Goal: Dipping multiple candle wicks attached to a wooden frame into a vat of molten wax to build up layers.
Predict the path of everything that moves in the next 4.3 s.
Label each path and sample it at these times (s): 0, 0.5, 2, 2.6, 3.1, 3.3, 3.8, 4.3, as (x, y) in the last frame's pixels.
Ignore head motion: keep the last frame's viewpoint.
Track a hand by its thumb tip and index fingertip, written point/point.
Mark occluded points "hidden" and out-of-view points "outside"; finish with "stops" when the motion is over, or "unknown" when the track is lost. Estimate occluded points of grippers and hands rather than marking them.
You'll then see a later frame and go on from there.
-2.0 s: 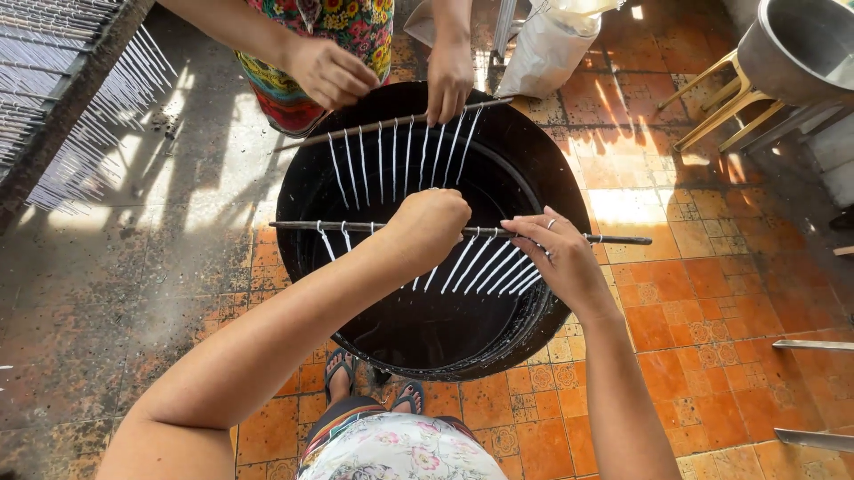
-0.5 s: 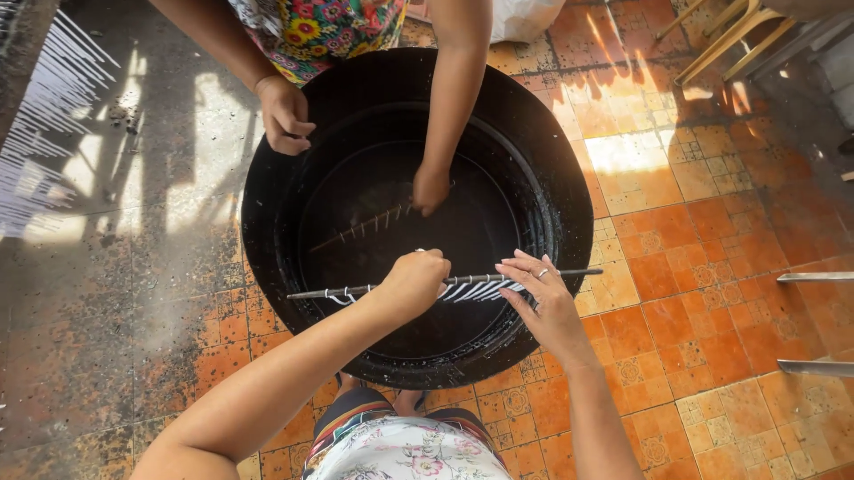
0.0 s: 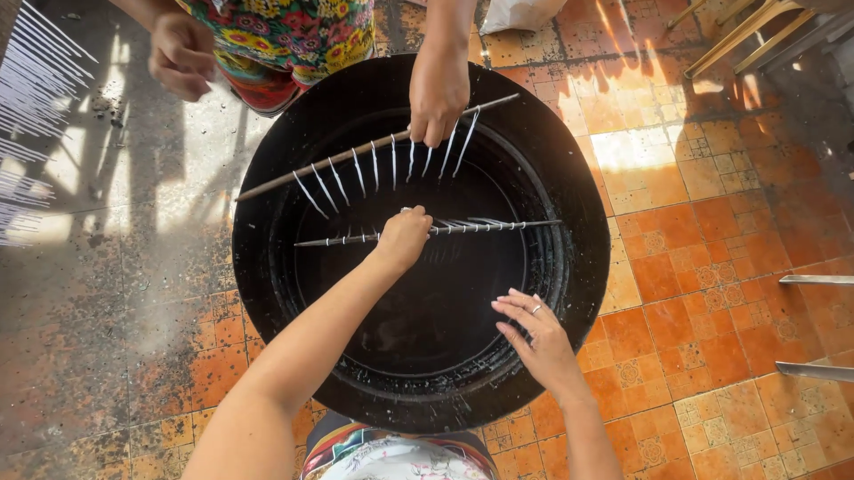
dark rod with white wicks: (430, 231) (413, 268) (441, 253) (426, 259) (239, 273) outside outside outside
left hand: (422, 239)/(421, 230) (400, 268)/(407, 270) (427, 260)/(426, 252) (418, 250)/(417, 245) (203, 305)/(193, 303) outside outside outside
right hand: (498, 326)/(492, 308) (471, 334)/(466, 311) (554, 280)/(543, 260) (566, 308)/(560, 287) outside outside outside outside

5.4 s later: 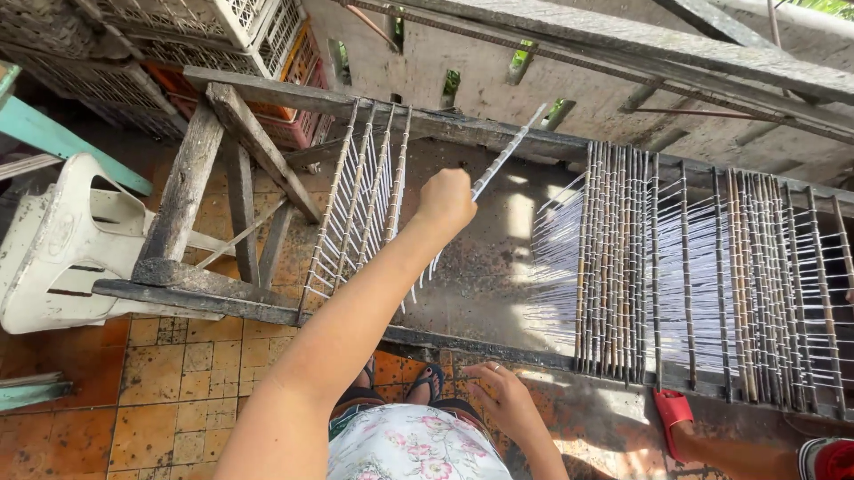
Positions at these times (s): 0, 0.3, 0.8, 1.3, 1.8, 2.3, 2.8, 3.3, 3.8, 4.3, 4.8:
dark rod with white wicks: (462, 207) (434, 232) (423, 221) (415, 221) (415, 215) (401, 223) (401, 223) (401, 223) (401, 223) (401, 223) hidden
light brown bamboo rod with white wicks: (584, 253) (584, 253) (584, 253) (584, 253) (584, 253) (584, 253) (586, 242) (583, 241) (663, 207) outside hidden
left hand: (468, 204)/(458, 206) (438, 224)/(433, 225) (421, 227)/(414, 225) (410, 226)/(407, 223) (433, 220)/(414, 201) (589, 300)/(582, 300) (593, 290)/(582, 292) (584, 282)/(577, 282) (610, 271)/(601, 259) outside unknown
right hand: (469, 385)/(461, 371) (458, 379)/(451, 366) (451, 379)/(442, 367) (445, 378)/(440, 367) (458, 374)/(450, 359) (595, 334)/(599, 324) (598, 333)/(612, 308) (598, 334)/(613, 309) (573, 372)/(586, 351) outside unknown

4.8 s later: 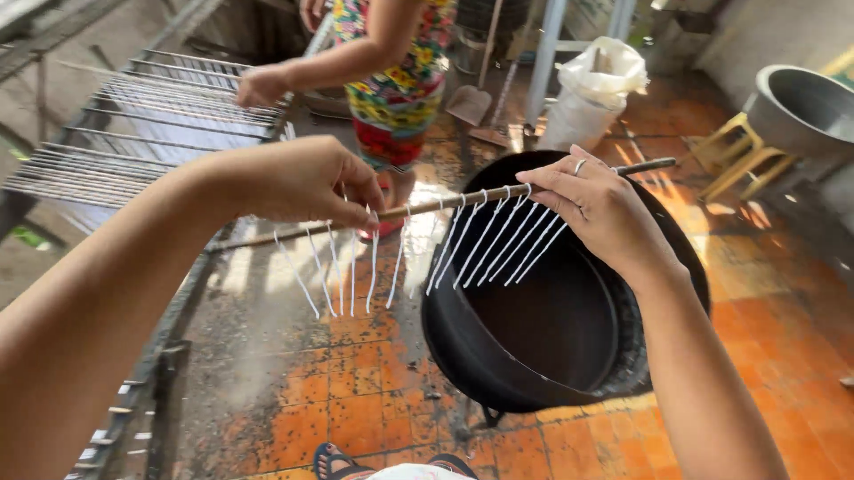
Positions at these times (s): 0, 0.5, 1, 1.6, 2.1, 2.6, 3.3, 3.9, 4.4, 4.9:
light brown bamboo rod with white wicks: (420, 208) (701, 246) (722, 202) (558, 230) (530, 294) (525, 297) (554, 251) (650, 212) (661, 219) (654, 229)
left hand: (373, 223)/(376, 225) (654, 251)/(648, 244) (695, 209)/(692, 206) (551, 233)/(547, 231) (520, 296)/(519, 296) (513, 299)/(518, 298) (546, 254)/(544, 252) (626, 219)/(627, 216) (625, 225)/(620, 220) (608, 233)/(605, 223)
right hand: (533, 194)/(522, 184) (798, 265)/(785, 250) (782, 224)/(776, 213) (613, 303)/(605, 287) (581, 331)/(575, 318) (580, 333)/(574, 320) (621, 293)/(618, 281) (698, 223)/(692, 215) (708, 230)/(697, 224) (700, 236)/(688, 231)

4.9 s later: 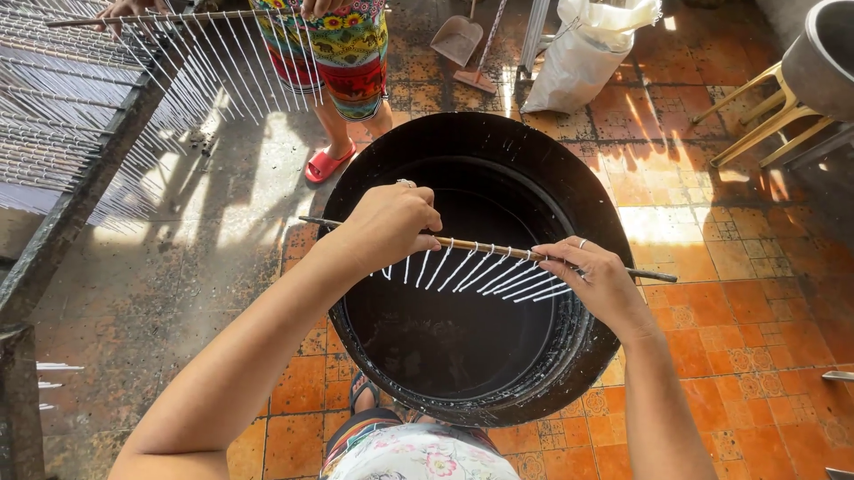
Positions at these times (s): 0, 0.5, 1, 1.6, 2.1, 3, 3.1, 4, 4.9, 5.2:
light brown bamboo rod with white wicks: (483, 248) (488, 254) (513, 258) (543, 254) (485, 201) (449, 277) (450, 276) (477, 229) (503, 251) (502, 260)
left hand: (434, 246)/(435, 231) (460, 258)/(457, 255) (492, 259)/(488, 256) (517, 258)/(520, 255) (470, 203)/(468, 202) (423, 281)/(433, 278) (425, 282)/(434, 277) (461, 233)/(458, 226) (483, 258)/(477, 249) (481, 266)/(476, 256)
right hand: (544, 261)/(534, 251) (549, 271)/(539, 257) (414, 325)/(415, 300) (430, 346)/(423, 316) (457, 364)/(457, 332) (492, 339)/(492, 324) (487, 340)/(489, 332) (561, 281)/(567, 262) (625, 281)/(621, 266) (623, 285)/(617, 273)

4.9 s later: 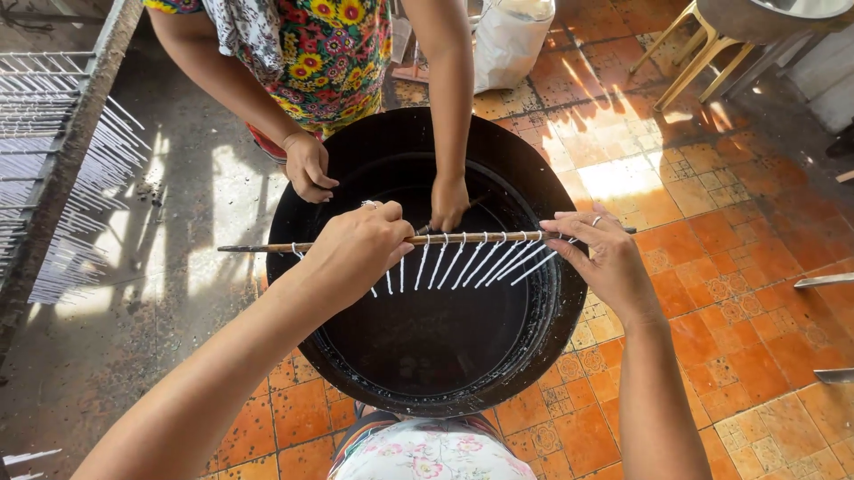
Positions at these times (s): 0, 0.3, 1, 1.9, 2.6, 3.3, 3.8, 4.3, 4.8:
light brown bamboo rod with white wicks: (427, 239) (429, 247) (435, 270) (434, 264) (419, 260) (417, 268) (417, 243) (426, 213) (441, 237)
left hand: (409, 249)/(403, 242) (409, 258)/(403, 249) (435, 281)/(434, 268) (430, 271)/(428, 264) (404, 267)/(412, 260) (406, 274)/(414, 270) (410, 246)/(408, 248) (422, 225)/(418, 215) (436, 245)/(434, 238)
right hand: (548, 241)/(541, 228) (548, 246)/(540, 236) (548, 262)/(541, 254) (522, 284)/(522, 254) (455, 303)/(455, 296) (451, 314)/(449, 304) (455, 308)/(453, 295) (512, 224)/(512, 203) (501, 241)/(493, 229)

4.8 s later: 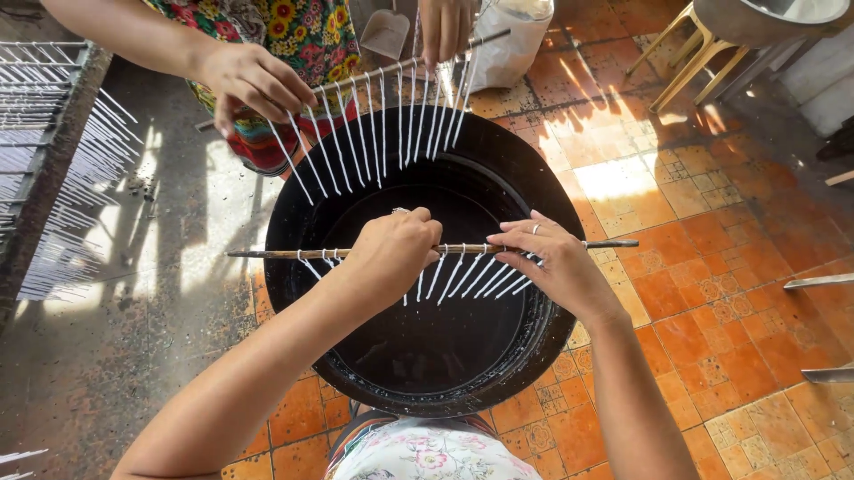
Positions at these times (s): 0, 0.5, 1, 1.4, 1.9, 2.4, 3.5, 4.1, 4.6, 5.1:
light brown bamboo rod with white wicks: (435, 249) (437, 256) (431, 269) (435, 281) (438, 315) (413, 240) (409, 279) (407, 247) (416, 234) (429, 255)
left hand: (430, 258)/(428, 251) (399, 269)/(397, 253) (412, 276)/(413, 258) (427, 291)/(426, 279) (430, 321)/(424, 319) (397, 245)/(407, 247) (393, 286)/(403, 282) (405, 250)/(403, 252) (413, 244)/(409, 241) (393, 255)/(392, 235)
right hand: (498, 256)/(489, 242) (500, 258)/(488, 248) (491, 270)/(479, 260) (487, 283)/(480, 274) (492, 304)/(488, 283) (465, 321)/(461, 302) (443, 333)/(438, 317) (449, 322)/(443, 300) (475, 241)/(468, 216) (477, 259)/(466, 247)

